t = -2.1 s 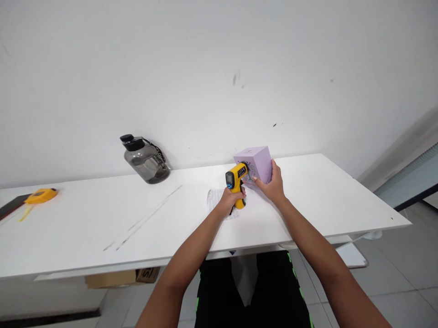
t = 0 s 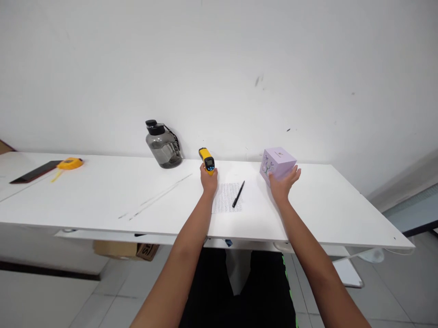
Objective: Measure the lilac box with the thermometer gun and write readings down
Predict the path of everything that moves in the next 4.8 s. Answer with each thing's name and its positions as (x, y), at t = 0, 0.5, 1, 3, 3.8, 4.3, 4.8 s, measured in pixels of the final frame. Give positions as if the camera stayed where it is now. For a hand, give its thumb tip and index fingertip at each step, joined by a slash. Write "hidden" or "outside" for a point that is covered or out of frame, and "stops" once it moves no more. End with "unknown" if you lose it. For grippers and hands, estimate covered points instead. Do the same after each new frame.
black pen: (238, 194) (239, 195) (236, 196) (258, 192) stops
left hand: (216, 170)/(207, 163) (218, 169)/(206, 163) (216, 169)/(208, 167) (215, 168)/(208, 167) (220, 167)/(199, 160) (241, 174)/(229, 163) (241, 180)/(241, 171)
right hand: (270, 174)/(295, 165) (243, 192)/(240, 186) (244, 193)/(240, 192) (241, 189)/(245, 199) stops

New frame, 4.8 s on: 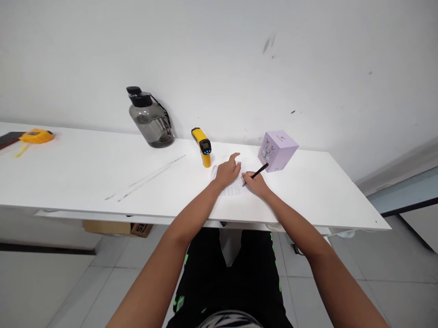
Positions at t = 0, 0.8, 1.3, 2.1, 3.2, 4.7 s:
yellow thermometer gun: (203, 146) (203, 146) (203, 146) (203, 146) (219, 142) (254, 157)
lilac box: (277, 150) (277, 150) (277, 150) (279, 148) hidden (264, 149)
black pen: (256, 174) (259, 173) (262, 177) (249, 182) stops
left hand: (238, 164)/(238, 154) (238, 163)/(239, 160) (222, 150)/(213, 140) (223, 149)/(210, 137) (219, 148)/(214, 147) (250, 168)/(247, 165)
right hand: (242, 174)/(246, 183) (242, 175)/(245, 184) (244, 168)/(241, 177) (265, 162)/(267, 154) unknown

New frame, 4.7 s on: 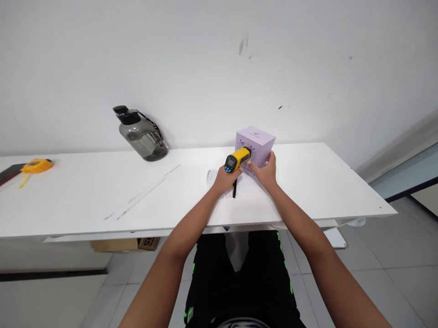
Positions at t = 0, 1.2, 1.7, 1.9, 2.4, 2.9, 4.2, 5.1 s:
yellow thermometer gun: (237, 160) (237, 159) (234, 157) (233, 158) (233, 158) (232, 155) (232, 154) (220, 152)
left hand: (243, 170)/(240, 166) (243, 173)/(238, 161) (244, 172)/(235, 163) (243, 172)/(234, 163) (243, 172)/(234, 163) (240, 168)/(234, 159) (240, 167)/(236, 158) (231, 162)/(224, 154)
right hand: (248, 162)/(265, 150) (252, 160)/(271, 149) stops

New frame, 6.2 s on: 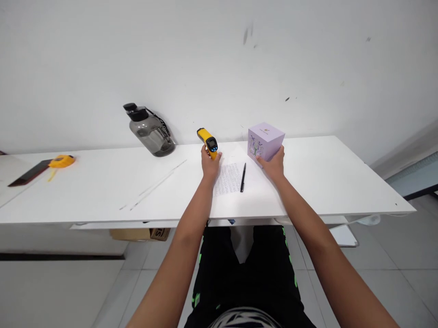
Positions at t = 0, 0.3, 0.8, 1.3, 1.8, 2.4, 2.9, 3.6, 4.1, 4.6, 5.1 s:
black pen: (243, 178) (243, 178) (243, 178) (235, 192) (246, 196) (254, 186) (253, 187) (253, 186) (253, 186) (252, 186) (257, 184)
sheet of paper with handwriting: (229, 179) (229, 179) (229, 179) (223, 187) stops
right hand: (257, 157)/(277, 144) (258, 157)/(280, 144) (259, 155)/(273, 139) (242, 183)/(238, 185) (245, 182)/(248, 168) (238, 185)/(244, 196) (239, 188)/(244, 197) (240, 187)/(245, 196) (241, 186)/(246, 196) (241, 186)/(248, 195) (242, 181)/(243, 191)

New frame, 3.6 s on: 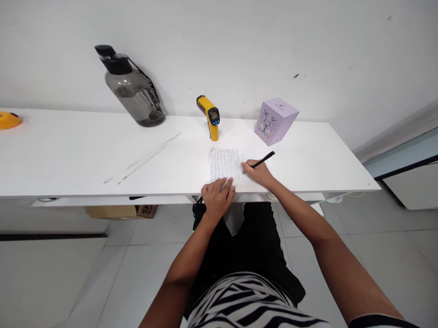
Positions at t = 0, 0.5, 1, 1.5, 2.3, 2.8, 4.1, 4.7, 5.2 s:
yellow thermometer gun: (210, 115) (210, 115) (210, 115) (210, 115) (207, 116) (203, 117) (236, 127) stops
lilac box: (276, 121) (276, 121) (276, 121) (276, 121) (276, 121) (273, 121) (257, 116) (256, 118) (254, 120)
black pen: (259, 162) (260, 161) (260, 161) (265, 160) (240, 158) stops
left hand: (232, 186)/(232, 179) (232, 186)/(232, 179) (232, 187)/(232, 179) (232, 186)/(232, 179) (220, 126)/(206, 115) (218, 127)/(209, 120) (243, 141)/(234, 141) stops
right hand: (242, 164)/(246, 173) (243, 163)/(247, 173) (243, 163)/(249, 173) (245, 157)/(245, 168) (253, 133)/(257, 122) (263, 134)/(288, 126) (247, 134)/(268, 122) (247, 134)/(266, 122) (246, 135)/(263, 124)

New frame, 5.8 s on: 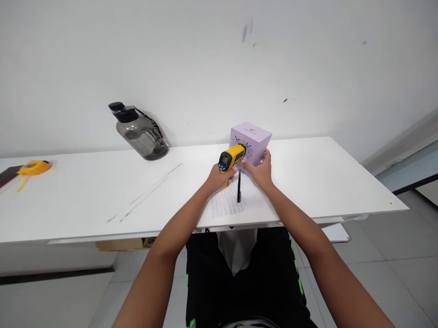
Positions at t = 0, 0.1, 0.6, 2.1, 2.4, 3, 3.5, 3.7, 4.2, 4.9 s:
yellow thermometer gun: (231, 159) (231, 158) (231, 158) (231, 158) (231, 158) (231, 159) (232, 158) (231, 158) (224, 153) (205, 148)
lilac box: (250, 144) (251, 144) (251, 144) (251, 143) (252, 143) (252, 144) (252, 143) (251, 144) (254, 143) (263, 143)
left hand: (240, 170)/(236, 168) (240, 170)/(235, 168) (241, 170)/(236, 167) (240, 170)/(235, 169) (240, 171)/(235, 170) (241, 171)/(236, 169) (241, 170)/(236, 169) (241, 170)/(233, 170) (234, 163)/(229, 161) (217, 156)/(210, 153)

